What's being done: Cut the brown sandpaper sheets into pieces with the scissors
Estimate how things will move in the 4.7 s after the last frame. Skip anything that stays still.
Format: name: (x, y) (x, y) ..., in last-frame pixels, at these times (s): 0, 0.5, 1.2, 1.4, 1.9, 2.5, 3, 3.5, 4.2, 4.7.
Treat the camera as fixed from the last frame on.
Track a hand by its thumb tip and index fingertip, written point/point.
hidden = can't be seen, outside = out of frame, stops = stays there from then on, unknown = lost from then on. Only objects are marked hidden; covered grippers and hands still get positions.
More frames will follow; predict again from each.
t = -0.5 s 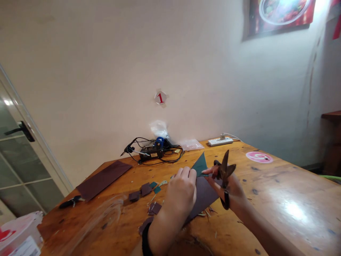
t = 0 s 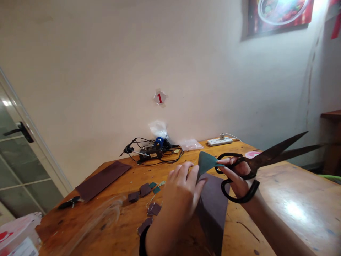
large black scissors: (255, 165) (241, 170) (247, 158) (248, 158) (246, 159) (245, 159) (245, 159) (242, 161) (194, 158) (240, 127)
large brown sandpaper sheet: (211, 199) (205, 206) (197, 191) (197, 190) (197, 189) (197, 189) (197, 189) (189, 189) (183, 196) (181, 158)
left hand: (204, 182)/(199, 169) (188, 173)/(192, 172) (162, 155)/(162, 158) (163, 156)/(162, 160) (163, 157)/(162, 160) (163, 157)/(162, 160) (163, 157)/(164, 159) (159, 155)/(161, 159) (173, 164)/(175, 163) (190, 185)/(188, 179)
right hand: (219, 165)/(226, 164) (211, 168)/(220, 169) (224, 158)/(234, 164) (225, 158)/(235, 163) (224, 158)/(235, 164) (223, 159)/(235, 164) (224, 159)/(235, 164) (223, 160)/(234, 164) (174, 161)/(183, 157) (214, 127)/(226, 135)

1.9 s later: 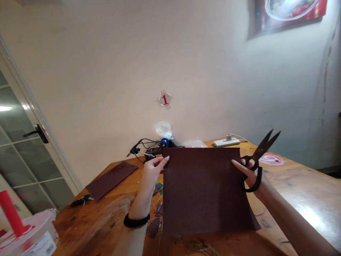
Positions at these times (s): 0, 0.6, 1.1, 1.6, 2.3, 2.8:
large black scissors: (256, 160) (255, 160) (255, 160) (252, 162) (202, 158) (249, 127)
large brown sandpaper sheet: (205, 191) (205, 190) (205, 190) (196, 190) (192, 197) (188, 159)
left hand: (170, 157)/(169, 160) (170, 157)/(169, 160) (170, 157)/(170, 159) (166, 156)/(168, 159) (181, 164)/(182, 164) (199, 186)/(196, 179)
right hand: (232, 159)/(244, 165) (231, 160)/(244, 166) (232, 161)/(244, 166) (231, 161)/(243, 166) (182, 162)/(190, 157) (222, 128)/(234, 135)

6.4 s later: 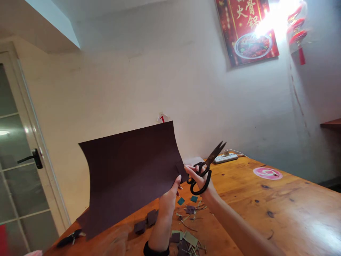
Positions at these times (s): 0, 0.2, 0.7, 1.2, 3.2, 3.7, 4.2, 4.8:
large black scissors: (207, 166) (208, 166) (212, 163) (211, 162) (191, 184) (185, 195) (179, 207) (179, 206)
large brown sandpaper sheet: (133, 171) (139, 167) (145, 163) (138, 167) (90, 169) (85, 174) (91, 176) (98, 179)
small brown sandpaper piece: (182, 173) (186, 176) (185, 170) (184, 171) (155, 166) (151, 166) (155, 166) (159, 165)
right hand: (186, 167)/(193, 171) (186, 167)/(196, 169) (189, 163)/(202, 166) (189, 163)/(202, 166) (180, 185)/(189, 192) unknown

